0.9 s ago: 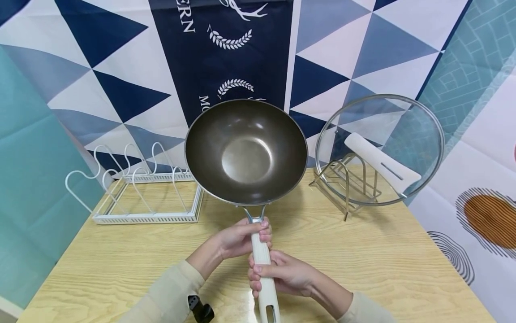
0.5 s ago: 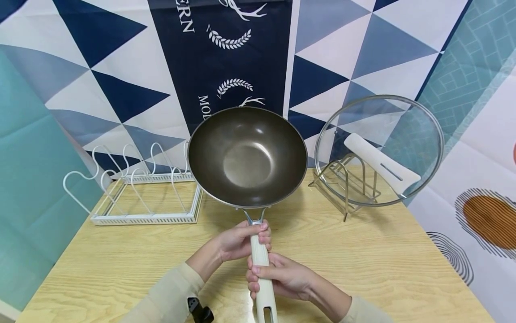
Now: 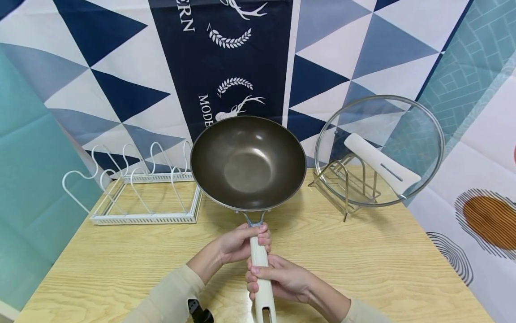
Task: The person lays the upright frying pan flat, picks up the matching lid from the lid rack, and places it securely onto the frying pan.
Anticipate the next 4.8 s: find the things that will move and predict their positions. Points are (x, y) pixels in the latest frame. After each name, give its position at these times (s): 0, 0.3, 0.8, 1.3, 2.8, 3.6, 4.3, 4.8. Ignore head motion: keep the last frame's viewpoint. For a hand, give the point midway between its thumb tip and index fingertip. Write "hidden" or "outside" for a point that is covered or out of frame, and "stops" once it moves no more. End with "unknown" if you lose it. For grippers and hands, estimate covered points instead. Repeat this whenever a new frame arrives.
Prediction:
dark frying pan with cream handle: (248, 166) (249, 169) (252, 175) (252, 182) (255, 190) (257, 188) stops

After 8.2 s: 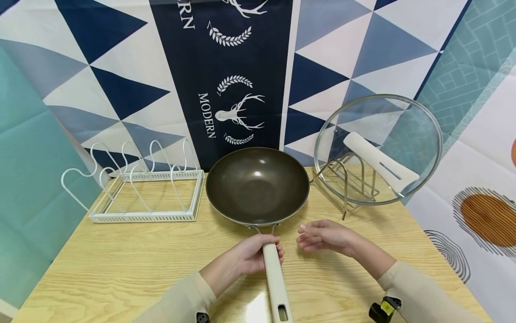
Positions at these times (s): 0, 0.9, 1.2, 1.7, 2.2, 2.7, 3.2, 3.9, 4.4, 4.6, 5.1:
left hand: (289, 241) (288, 245) (286, 246) (284, 247) (282, 248) (280, 248) (276, 250) (271, 251) (269, 252) stops
right hand: (308, 232) (313, 201) stops

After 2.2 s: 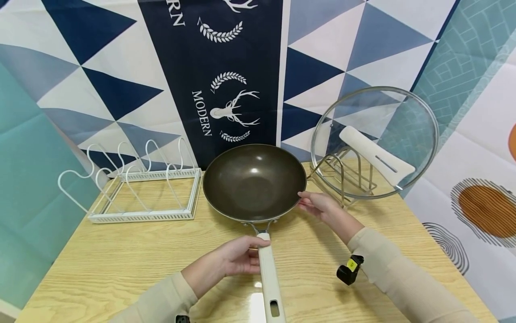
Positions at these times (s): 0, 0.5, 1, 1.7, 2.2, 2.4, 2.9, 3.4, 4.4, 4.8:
left hand: (278, 244) (276, 245) (272, 246) (267, 247) (265, 249) (264, 249) (262, 249) stops

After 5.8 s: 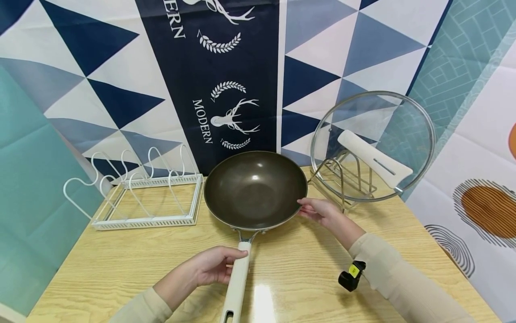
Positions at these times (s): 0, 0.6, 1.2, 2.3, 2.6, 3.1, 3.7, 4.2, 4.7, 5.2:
left hand: (256, 257) (252, 258) (251, 258) (247, 259) (245, 258) (244, 260) (242, 262) (242, 263) stops

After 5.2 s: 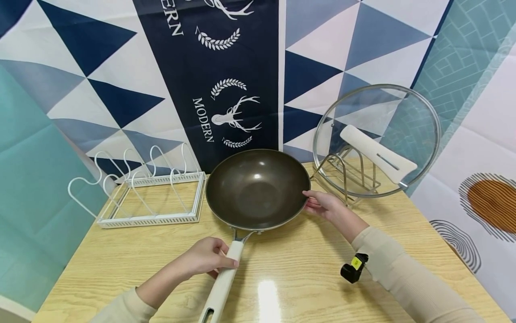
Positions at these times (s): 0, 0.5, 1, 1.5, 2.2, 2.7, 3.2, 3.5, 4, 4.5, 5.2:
left hand: (241, 263) (238, 262) (235, 262) (232, 260) (229, 259) (225, 256) (223, 255) (221, 253) (216, 251) (212, 249) (207, 244)

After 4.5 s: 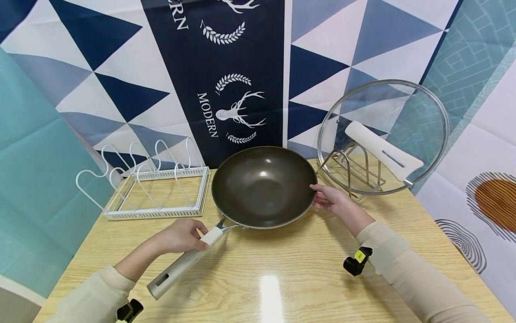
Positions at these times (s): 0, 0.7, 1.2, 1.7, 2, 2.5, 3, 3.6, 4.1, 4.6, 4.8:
left hand: (215, 244) (211, 238) (209, 237) (205, 237) (203, 236) (202, 237) (202, 236) (198, 233) (196, 232) (193, 227) (192, 226)

